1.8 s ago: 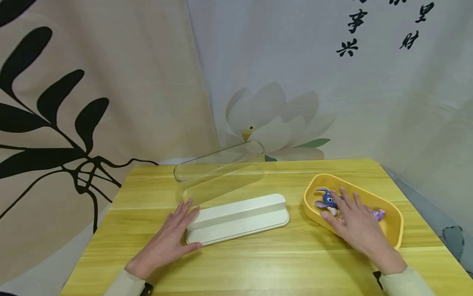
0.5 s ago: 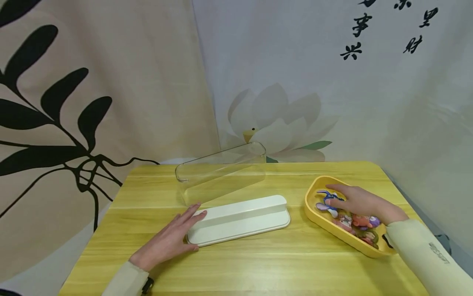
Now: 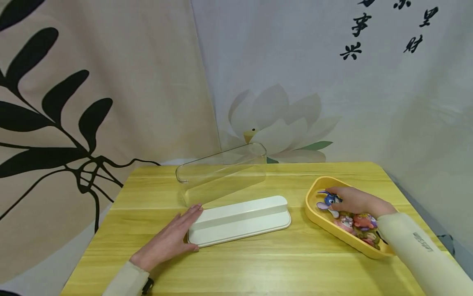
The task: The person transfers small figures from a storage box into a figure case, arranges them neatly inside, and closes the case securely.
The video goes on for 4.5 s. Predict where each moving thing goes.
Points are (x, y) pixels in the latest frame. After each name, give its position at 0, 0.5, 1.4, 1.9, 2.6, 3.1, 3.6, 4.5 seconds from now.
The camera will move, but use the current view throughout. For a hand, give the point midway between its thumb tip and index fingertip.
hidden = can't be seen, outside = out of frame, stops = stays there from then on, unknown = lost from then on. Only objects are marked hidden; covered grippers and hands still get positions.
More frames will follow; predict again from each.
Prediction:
blue Stitch figure: (331, 201) (330, 200) (338, 201) (342, 196) (334, 200) (307, 209) (260, 218) (210, 230)
right hand: (322, 199) (320, 198) (325, 198) (329, 197) (322, 199) (296, 208) (251, 218) (203, 231)

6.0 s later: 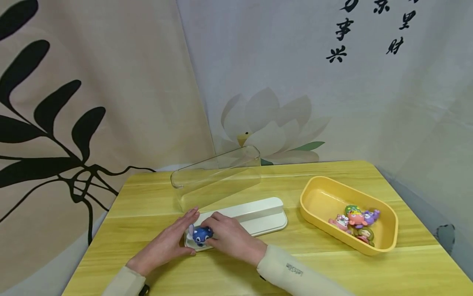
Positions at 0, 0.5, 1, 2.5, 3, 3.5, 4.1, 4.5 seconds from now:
right hand: (200, 234) (197, 234) (233, 222) (340, 204) (345, 209) (345, 215) (343, 213) (346, 210)

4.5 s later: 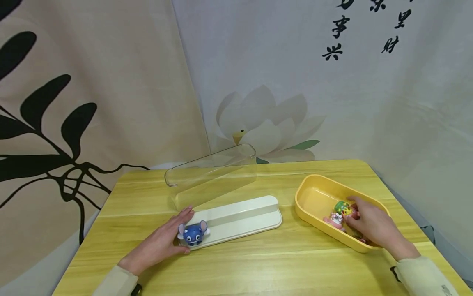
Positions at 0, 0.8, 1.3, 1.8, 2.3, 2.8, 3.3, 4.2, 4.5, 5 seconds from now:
coral pink and green figure: (347, 210) (349, 201) (336, 201) (312, 202) (289, 203) (266, 208) (243, 216) (222, 229) (220, 229) (218, 228)
right hand: (341, 208) (346, 203) (333, 203) (309, 204) (286, 205) (262, 209) (238, 217) (216, 227) (214, 227) (211, 228)

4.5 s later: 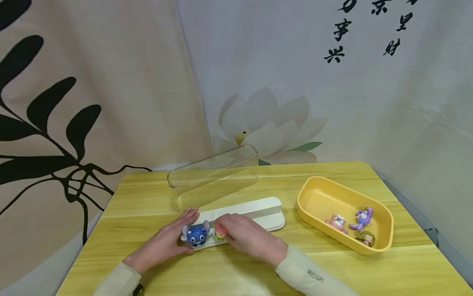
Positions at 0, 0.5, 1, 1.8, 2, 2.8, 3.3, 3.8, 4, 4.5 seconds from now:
right hand: (215, 229) (213, 230) (212, 227) (212, 230) (216, 227) (261, 206) (296, 200) (316, 202) (320, 203) (325, 209)

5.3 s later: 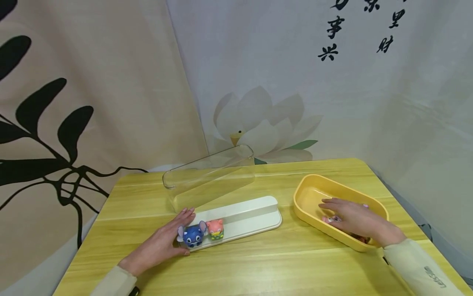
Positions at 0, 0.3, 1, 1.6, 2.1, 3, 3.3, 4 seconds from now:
light pink and white figure: (332, 220) (333, 220) (338, 221) (338, 221) (340, 215) (331, 206) (323, 205) (296, 202)
right hand: (315, 212) (318, 214) (326, 221) (329, 223) (333, 214) (326, 203) (319, 201) (292, 200)

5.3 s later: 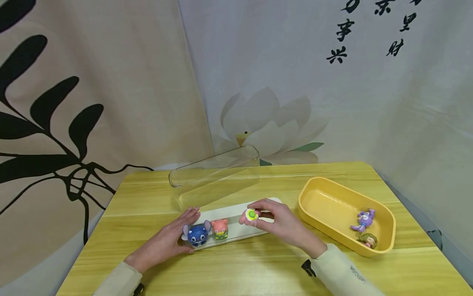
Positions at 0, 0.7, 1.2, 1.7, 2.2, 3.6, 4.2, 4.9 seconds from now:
light pink and white figure: (250, 217) (239, 225) stops
right hand: (244, 216) (236, 225) (234, 225) (234, 223) (236, 220) (318, 203) (339, 207) (340, 214)

